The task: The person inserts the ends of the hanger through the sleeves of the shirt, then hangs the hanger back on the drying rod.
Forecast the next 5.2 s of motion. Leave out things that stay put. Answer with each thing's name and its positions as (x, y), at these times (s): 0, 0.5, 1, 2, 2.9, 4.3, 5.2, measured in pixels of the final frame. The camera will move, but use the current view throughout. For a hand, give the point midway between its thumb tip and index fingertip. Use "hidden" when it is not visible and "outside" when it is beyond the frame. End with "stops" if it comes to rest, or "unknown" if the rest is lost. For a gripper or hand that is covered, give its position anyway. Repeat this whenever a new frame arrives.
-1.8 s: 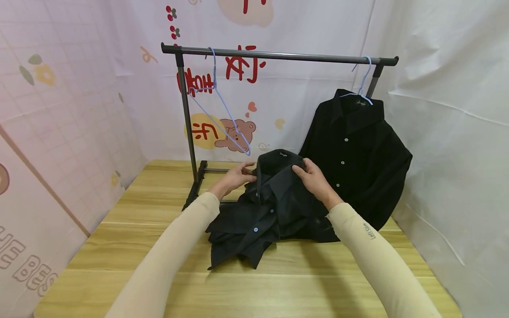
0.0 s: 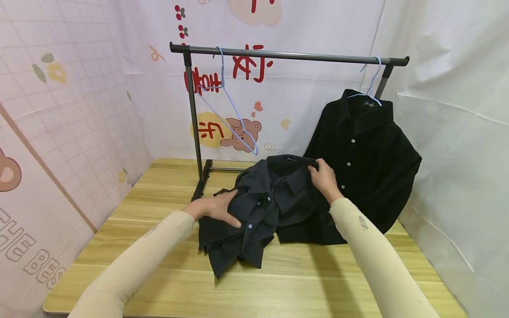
dark gray button-up shirt: (261, 205) (265, 201) (262, 211) (255, 223) stops
left hand: (240, 206) (238, 206) (236, 184) (222, 187) (240, 203) (244, 191) (244, 186)
right hand: (313, 166) (302, 161) (295, 163) (288, 182) (291, 193) (278, 192) (276, 184)

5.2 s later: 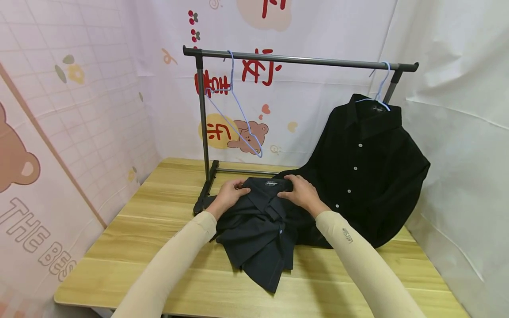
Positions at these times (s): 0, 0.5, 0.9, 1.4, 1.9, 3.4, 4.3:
light blue wire hanger: (234, 110) (234, 110) (234, 110) (235, 111) (234, 111) (293, 157) (292, 173)
left hand: (251, 187) (251, 190) (252, 190) (252, 190) (252, 189) (243, 178) (225, 169)
right hand: (283, 186) (283, 159) (272, 131) (251, 124) (251, 125) (327, 176) (332, 187)

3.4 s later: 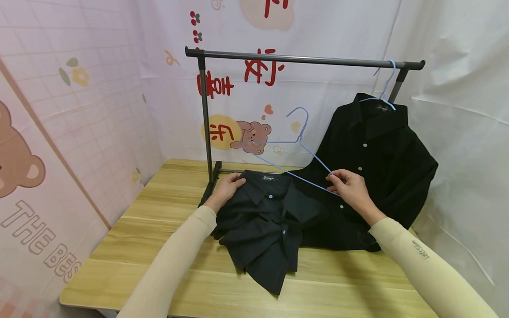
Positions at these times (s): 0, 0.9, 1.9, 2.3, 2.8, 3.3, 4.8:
light blue wire hanger: (296, 157) (295, 173) (266, 178) (259, 173) (253, 168) (253, 163) (240, 164)
left hand: (246, 179) (228, 170) (253, 176) (254, 174) (247, 165) (247, 162) (234, 170)
right hand: (331, 177) (336, 188) (306, 184) (298, 180) (292, 173) (281, 188) (309, 171)

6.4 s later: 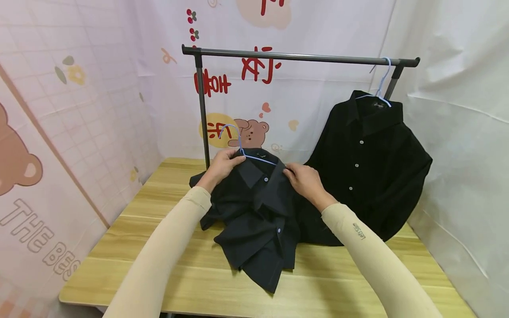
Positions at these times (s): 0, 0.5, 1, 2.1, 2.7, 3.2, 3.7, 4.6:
dark gray button-up shirt: (258, 215) (261, 203) (266, 196) (263, 213) (262, 210) (262, 209) (264, 211) (267, 201)
light blue wire hanger: (246, 158) (271, 139) (291, 128) (267, 155) (244, 149) (249, 150) (260, 153) (287, 139)
left hand: (244, 159) (223, 157) (206, 153) (248, 162) (226, 155) (233, 157) (239, 161) (217, 175)
right hand: (286, 171) (310, 152) (323, 152) (293, 168) (313, 174) (299, 166) (298, 173) (319, 168)

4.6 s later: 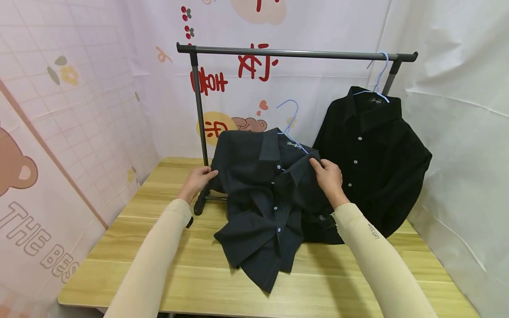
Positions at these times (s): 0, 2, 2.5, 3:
light blue wire hanger: (285, 137) (300, 143) (295, 147) (288, 150)
left hand: (215, 174) (221, 215) (230, 153) (233, 147)
right hand: (317, 166) (320, 180) stops

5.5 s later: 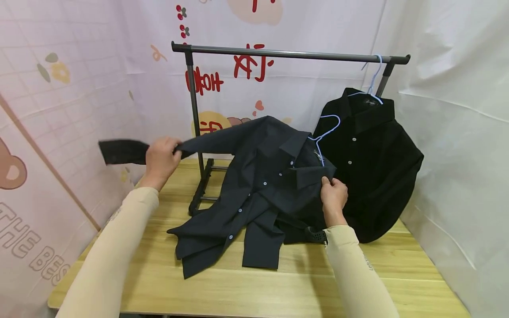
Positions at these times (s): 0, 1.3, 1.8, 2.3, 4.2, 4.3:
light blue wire hanger: (314, 142) (313, 151) (324, 153) stops
right hand: (326, 181) (324, 188) (330, 192) (325, 191) stops

